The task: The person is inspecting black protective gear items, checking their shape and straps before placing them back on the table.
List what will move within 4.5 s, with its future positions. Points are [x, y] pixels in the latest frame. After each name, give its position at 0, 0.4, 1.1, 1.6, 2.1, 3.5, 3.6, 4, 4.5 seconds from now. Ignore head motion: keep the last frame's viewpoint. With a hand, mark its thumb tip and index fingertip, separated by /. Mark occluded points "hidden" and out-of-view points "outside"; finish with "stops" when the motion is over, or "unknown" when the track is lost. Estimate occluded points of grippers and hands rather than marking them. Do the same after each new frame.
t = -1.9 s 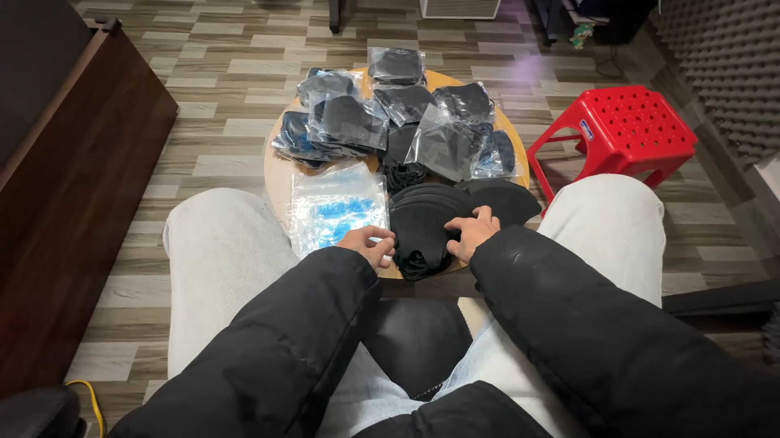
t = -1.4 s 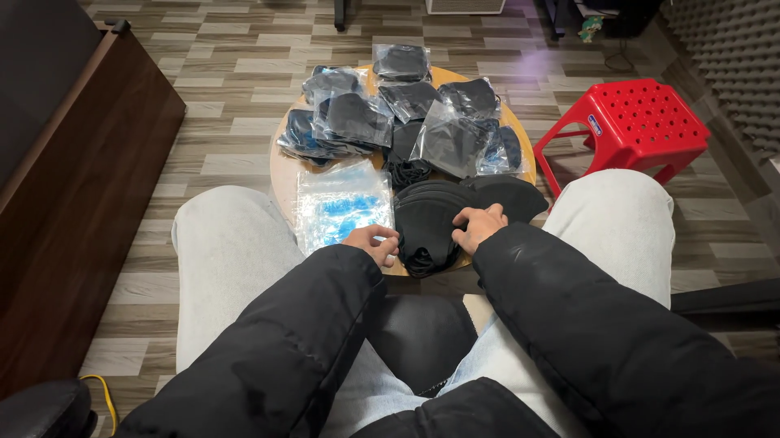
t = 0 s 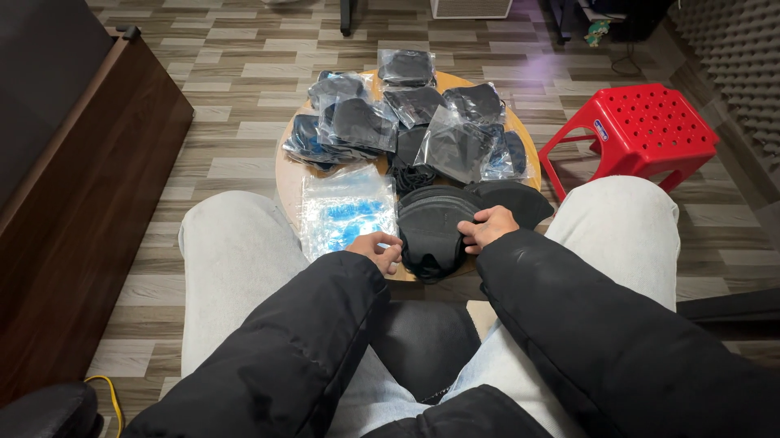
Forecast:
black fabric face mask: [433, 231] [442, 229] [400, 234] [389, 241] [386, 242] [362, 217] [364, 215] [408, 235] [423, 228]
black fabric face mask: hidden hidden hidden [428, 228] [430, 230] [413, 222] [413, 226] hidden hidden
left hand: [396, 249]/[400, 243] [397, 248]/[400, 243] [393, 216]/[382, 221] [382, 224]/[368, 231] [383, 228]/[368, 234] [381, 214]/[372, 226] [378, 201]/[365, 227] [405, 206]/[378, 225] [386, 192]/[393, 185]
right hand: [462, 224]/[477, 220] [481, 218]/[482, 211] [440, 224]/[442, 220] [445, 234]/[450, 217] [449, 233]/[467, 234] [447, 220]/[444, 235] [448, 223]/[445, 237] [436, 208]/[439, 223] [446, 205]/[441, 211]

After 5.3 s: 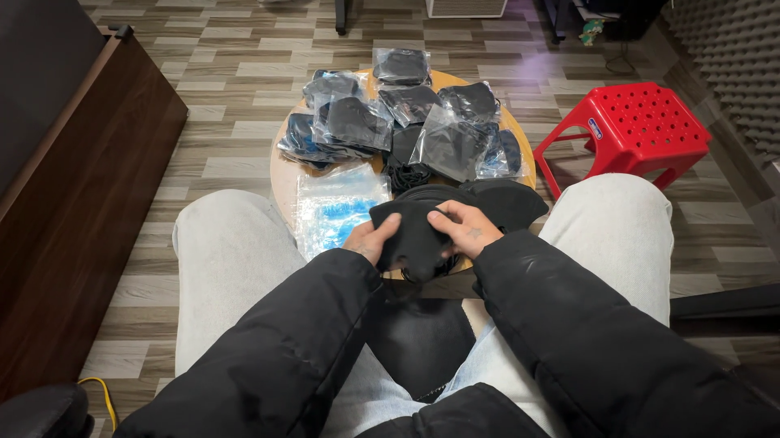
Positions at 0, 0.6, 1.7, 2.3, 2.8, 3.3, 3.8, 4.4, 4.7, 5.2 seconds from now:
black fabric face mask: [411, 236] [392, 238] [390, 240] [386, 234] [394, 234] [416, 240] [419, 229] [386, 237] [392, 240] [390, 243]
black fabric face mask: hidden [436, 223] [429, 224] [456, 200] [418, 238] hidden hidden hidden hidden hidden
left hand: [412, 213]/[402, 221] [367, 219]/[357, 225] [371, 223]/[358, 229] [364, 219]/[354, 225] [401, 219]/[398, 227] [394, 207]/[380, 219] [380, 191]/[392, 184] [364, 222]/[355, 231] [371, 222]/[361, 230] [373, 225]/[359, 233]
right hand: [429, 215]/[429, 220] [438, 255]/[440, 234] [436, 232]/[468, 194] [484, 190]/[482, 192] [442, 226]/[446, 214] [439, 218]/[439, 230] [438, 208]/[432, 219] [443, 215]/[450, 208] [442, 225]/[451, 181] [449, 213]/[457, 191]

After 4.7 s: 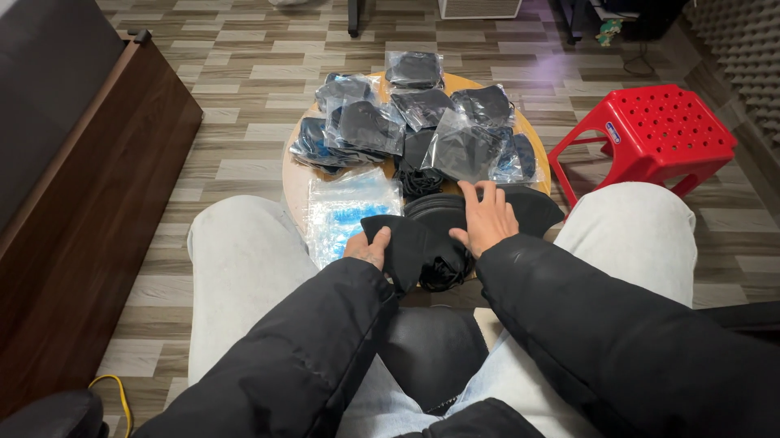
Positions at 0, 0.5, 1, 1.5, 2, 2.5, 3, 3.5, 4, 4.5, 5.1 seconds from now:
black fabric face mask: [402, 246] [400, 249] [384, 234] [413, 246] [425, 248] [428, 234] [424, 241] [392, 234] [401, 240] [381, 226] [407, 237]
black fabric face mask: [444, 226] [441, 218] [458, 229] [428, 248] hidden hidden hidden hidden hidden hidden hidden
black fabric face mask: hidden hidden hidden hidden hidden hidden hidden [440, 225] [444, 218] [461, 250] [426, 240]
left hand: [382, 227]/[371, 235] [384, 231]/[369, 238] [365, 219]/[356, 229] [415, 233]/[409, 232] [413, 210]/[401, 227] [387, 193]/[401, 185] [422, 223]/[416, 237] [381, 223]/[371, 234] [385, 230]/[372, 239] [363, 219]/[354, 229] [411, 219]/[413, 227]
right hand: [454, 231]/[463, 187] [461, 219]/[469, 197] [488, 210]/[487, 206] [445, 231]/[451, 226] [443, 227]/[447, 215] [442, 210]/[438, 221] [433, 214]/[434, 221] [453, 232]/[463, 198] [465, 212]/[472, 197] [476, 220]/[478, 222] [444, 224]/[453, 223]

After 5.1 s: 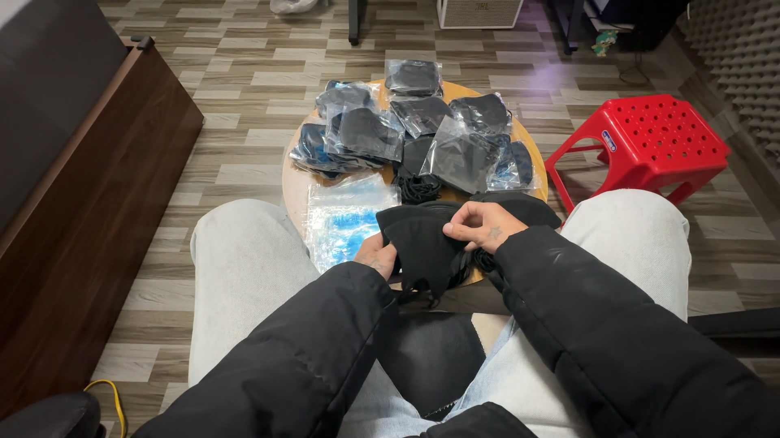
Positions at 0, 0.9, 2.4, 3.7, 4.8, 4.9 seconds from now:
black fabric face mask: [406, 241] [427, 237] [403, 253] [414, 247] [424, 241] [425, 243]
black fabric face mask: hidden hidden [443, 224] [422, 247] hidden hidden
left hand: [411, 224]/[412, 232] [386, 200]/[399, 194] [396, 240]/[384, 245] [399, 200]/[399, 237] [392, 194]/[411, 196] [442, 220]/[430, 233]
right hand: [443, 229]/[451, 228] [444, 213]/[440, 221] [463, 221]/[474, 209] [437, 230]/[445, 231] [430, 212]/[428, 227] [430, 218]/[429, 229]

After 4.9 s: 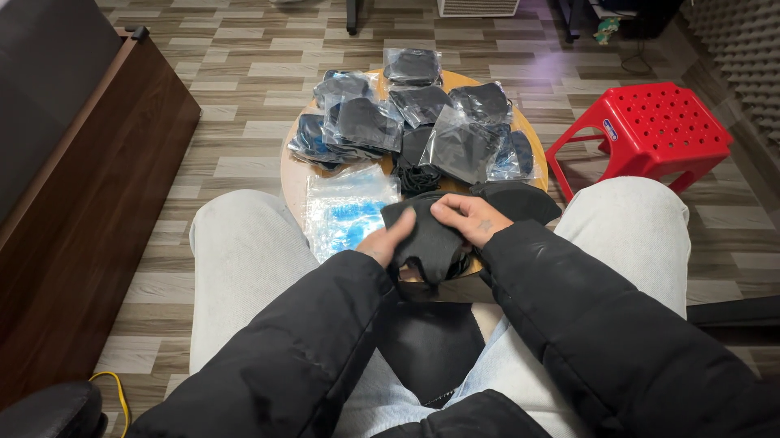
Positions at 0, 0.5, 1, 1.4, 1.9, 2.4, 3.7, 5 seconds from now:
black fabric face mask: [425, 234] [398, 234] [402, 240] [401, 240] [386, 231] [407, 239] [421, 229] [403, 239]
black fabric face mask: hidden [439, 215] [439, 215] [443, 211] [424, 235] [420, 239] hidden hidden
left hand: [443, 210]/[431, 224] [389, 214]/[372, 222] [388, 221]/[373, 228] [385, 223]/[370, 229] [378, 220]/[367, 225] [415, 220]/[403, 222] [377, 185]/[397, 180] [398, 221]/[383, 223]
right hand: [431, 209]/[430, 220] [453, 225]/[459, 207] [460, 222]/[464, 196] [467, 198]/[470, 191] [441, 217]/[436, 211] [435, 222]/[441, 218] [435, 204]/[431, 215] [459, 229]/[467, 212]

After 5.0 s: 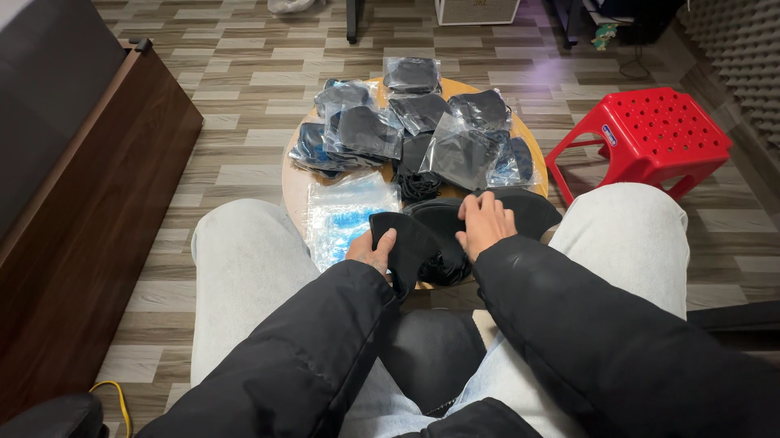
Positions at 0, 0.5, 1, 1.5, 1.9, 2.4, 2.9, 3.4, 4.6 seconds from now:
black fabric face mask: [403, 246] [402, 245] [400, 241] [421, 244] [423, 242] [425, 237] [424, 242] [399, 240] [382, 232]
black fabric face mask: [440, 223] [448, 215] [422, 243] hidden hidden hidden hidden hidden hidden
black fabric face mask: hidden hidden hidden hidden hidden hidden hidden [443, 223] [465, 216]
left hand: [398, 229]/[383, 231] [396, 226]/[383, 229] [392, 224]/[390, 225] [411, 210]/[409, 229] [412, 212]/[401, 225] [382, 199]/[401, 191] [416, 224]/[408, 227] [390, 226]/[370, 232] [368, 223]/[353, 227]
right hand: [459, 236]/[467, 218] [471, 201]/[475, 196] [440, 228]/[435, 221] [439, 222]/[447, 218] [436, 213]/[438, 228] [439, 208]/[432, 224] [436, 208]/[434, 221] [457, 239]/[465, 211] [490, 193]/[487, 190]

